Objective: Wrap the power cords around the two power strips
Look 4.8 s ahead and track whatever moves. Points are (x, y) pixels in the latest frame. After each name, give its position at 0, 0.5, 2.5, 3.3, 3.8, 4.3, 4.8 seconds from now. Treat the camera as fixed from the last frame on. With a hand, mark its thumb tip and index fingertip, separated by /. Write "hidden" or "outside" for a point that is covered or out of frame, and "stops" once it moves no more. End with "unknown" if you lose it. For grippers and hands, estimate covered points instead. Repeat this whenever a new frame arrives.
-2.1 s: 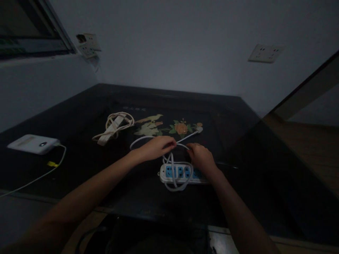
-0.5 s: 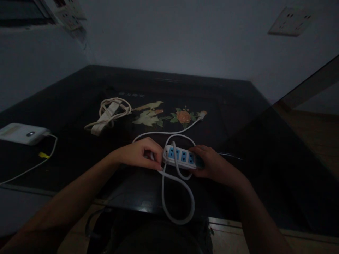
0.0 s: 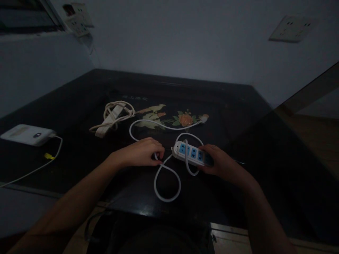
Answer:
left hand: (161, 162)/(160, 161) (168, 161)/(165, 160) (107, 203)/(109, 198) (145, 173)/(144, 169) (149, 124)/(155, 115) (156, 107)/(154, 114) (153, 102)/(152, 109)
right hand: (200, 166)/(196, 152) (199, 166)/(194, 151) (194, 133)/(188, 126) (199, 130)/(198, 130) (225, 108)/(225, 107) (235, 113)/(234, 119) (223, 121)/(225, 125)

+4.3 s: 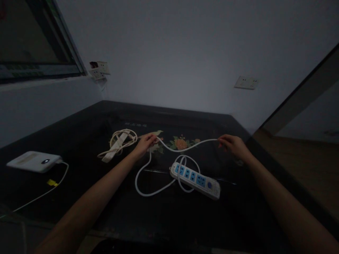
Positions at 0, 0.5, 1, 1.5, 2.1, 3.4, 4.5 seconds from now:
right hand: (217, 140)/(218, 144) (210, 147)/(212, 150) (204, 145)/(205, 150) (202, 146)/(201, 144) (189, 188)/(188, 168) (192, 189)/(187, 171) (192, 191)/(185, 173)

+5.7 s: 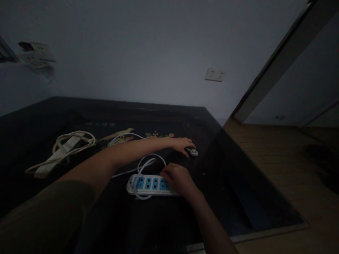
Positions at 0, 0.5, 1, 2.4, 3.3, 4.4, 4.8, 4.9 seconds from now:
white power strip with blue sockets and cord: (155, 185) (156, 186) (156, 186) (157, 186) (148, 188) (158, 184) (151, 188) (154, 186)
left hand: (188, 156)/(195, 150) (184, 125)/(185, 121) (146, 140)/(149, 134) (146, 163)/(155, 157) (49, 45)/(92, 49) unknown
right hand: (162, 173)/(161, 174) (163, 174)/(162, 174) (161, 163)/(162, 161) (162, 159)/(159, 158) (164, 158)/(160, 157) (167, 159)/(164, 156) stops

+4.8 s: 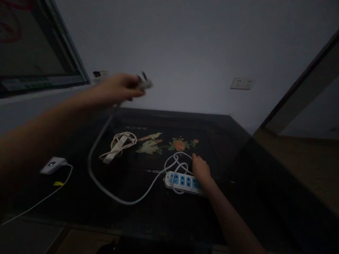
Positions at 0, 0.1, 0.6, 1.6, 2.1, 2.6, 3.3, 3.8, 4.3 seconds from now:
white power strip with blue sockets and cord: (188, 183) (188, 183) (187, 185) (188, 181) (188, 183) (189, 182) (188, 179) (205, 159) (197, 175)
left hand: (153, 102)/(155, 104) (166, 122)/(169, 121) (177, 144)/(178, 141) (188, 138)/(184, 144) (166, 131)/(166, 134) (168, 140)/(171, 133) (164, 183)/(170, 172) (170, 191)/(172, 182) unknown
right hand: (197, 162)/(193, 160) (197, 162)/(192, 160) (197, 161)/(192, 160) (195, 161)/(191, 160) (197, 162)/(192, 161) (196, 160)/(194, 158) (194, 192)/(186, 173) (207, 171)/(207, 155) (205, 190)/(198, 165)

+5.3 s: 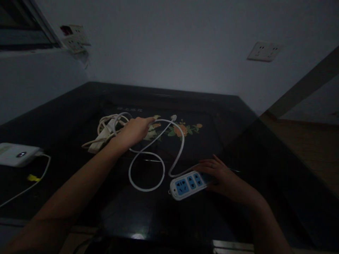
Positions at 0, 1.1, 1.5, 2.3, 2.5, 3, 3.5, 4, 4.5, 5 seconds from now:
white power strip with blue sockets and cord: (196, 181) (200, 182) (200, 184) (200, 181) (201, 183) (211, 187) (217, 188) (211, 205) (202, 198) (184, 168)
left hand: (148, 126)/(153, 121) (166, 137)/(168, 135) (164, 138)/(165, 138) (163, 141)/(166, 140) (165, 144)/(167, 142) (167, 146)/(168, 144) (185, 169)/(192, 167) (222, 101)/(213, 108) (207, 139)/(210, 134) (185, 167)/(189, 151)
right hand: (209, 185)/(192, 170) (216, 177)/(196, 169) (218, 176)/(196, 168) (205, 168)/(214, 157) (196, 169)/(209, 155) (202, 171)/(216, 156) (210, 172)/(220, 154) (202, 189)/(202, 162) (203, 201)/(202, 165) (186, 153)/(192, 131)

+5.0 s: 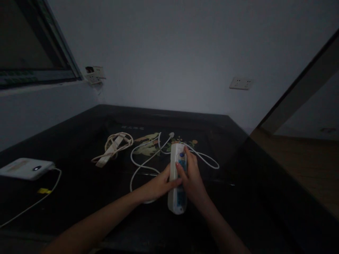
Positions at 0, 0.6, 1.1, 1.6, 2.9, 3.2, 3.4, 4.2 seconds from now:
white power strip with blue sockets and cord: (178, 177) (168, 174) (172, 175) (168, 173) (166, 170) (166, 169) (168, 170) (178, 189)
left hand: (179, 175)/(183, 162) (169, 169)/(170, 162) (172, 174)/(173, 164) (167, 166)/(171, 165) (168, 166)/(166, 158) (167, 165)/(167, 159) (169, 169)/(169, 161) (179, 195)/(182, 178)
right hand: (179, 164)/(184, 146) (193, 161)/(191, 168) (179, 177)/(178, 184) (171, 188)/(168, 186) (167, 194)/(168, 195) (167, 191)/(167, 185) (173, 183)/(170, 174) (185, 167)/(186, 158)

